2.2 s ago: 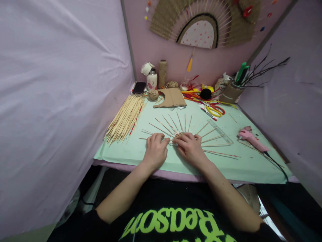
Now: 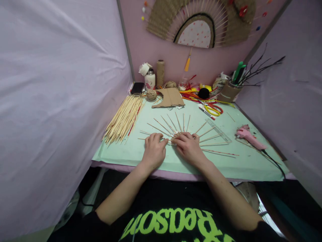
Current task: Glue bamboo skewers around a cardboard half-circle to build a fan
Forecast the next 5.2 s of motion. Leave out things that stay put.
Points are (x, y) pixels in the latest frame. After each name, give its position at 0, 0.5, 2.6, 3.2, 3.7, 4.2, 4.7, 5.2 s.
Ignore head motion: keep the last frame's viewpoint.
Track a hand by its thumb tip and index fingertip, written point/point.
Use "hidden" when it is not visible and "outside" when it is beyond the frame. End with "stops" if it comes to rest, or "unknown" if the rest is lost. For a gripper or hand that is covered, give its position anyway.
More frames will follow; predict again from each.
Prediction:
pink hot glue gun: (250, 137) (250, 137) hidden (187, 137) (184, 136) (183, 136) (184, 136) (186, 137)
thin bamboo skewer: (159, 130) (159, 130) (160, 123) (151, 110) (152, 111) (153, 113) (154, 114) (155, 116)
left hand: (162, 145)/(169, 140) (162, 145)/(169, 141) (159, 119)/(160, 122) (149, 110)/(151, 112) (150, 111)/(152, 113) (152, 113)/(154, 114) (153, 113)/(155, 115) (155, 115)/(157, 117)

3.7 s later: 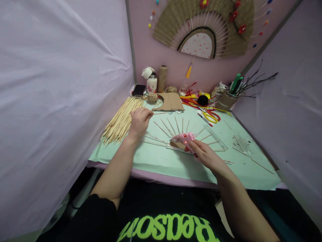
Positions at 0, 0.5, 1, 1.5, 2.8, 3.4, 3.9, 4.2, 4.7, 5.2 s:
pink hot glue gun: (186, 141) (186, 140) (187, 141) (188, 142) (201, 140) (235, 135) (244, 139) (246, 145) stops
thin bamboo skewer: (153, 114) (154, 116) (155, 117) (156, 119) (159, 133) (160, 134) (161, 132) (161, 133) (160, 132) (157, 133)
left hand: (151, 114)/(153, 115) (153, 116)/(155, 117) (154, 116)/(156, 118) (156, 118)/(157, 120) (158, 132)/(159, 136) (158, 133)/(158, 138) (158, 133)/(158, 138) (158, 134)/(158, 139) (159, 134)/(158, 139) (139, 113)/(146, 110)
right hand: (187, 140)/(186, 150) (187, 140)/(186, 150) (187, 141)/(186, 150) (189, 142)/(190, 152) (200, 142)/(194, 147) (229, 136)/(225, 143) (242, 142)/(243, 142) (242, 140)/(240, 135) (178, 144)/(174, 142) (177, 144)/(173, 142)

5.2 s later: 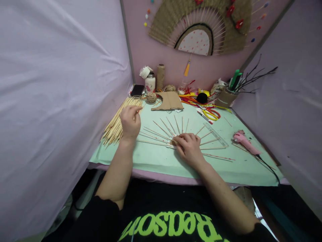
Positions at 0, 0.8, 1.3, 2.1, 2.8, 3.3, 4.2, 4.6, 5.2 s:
left hand: (138, 113)/(145, 110) (159, 136)/(163, 136) (160, 137)/(163, 137) (161, 138)/(164, 140) (163, 139)/(166, 139) (167, 142)/(170, 141) (166, 142)/(170, 142) (167, 142)/(170, 141) (165, 140)/(169, 139)

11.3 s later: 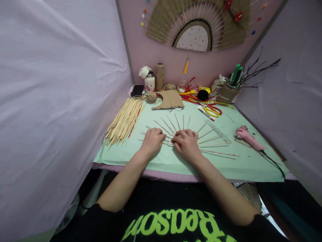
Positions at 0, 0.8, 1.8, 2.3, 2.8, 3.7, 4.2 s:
left hand: (164, 137)/(166, 139) (164, 137)/(166, 138) (164, 138)/(166, 138) (164, 137)/(166, 137) (161, 136)/(167, 132) stops

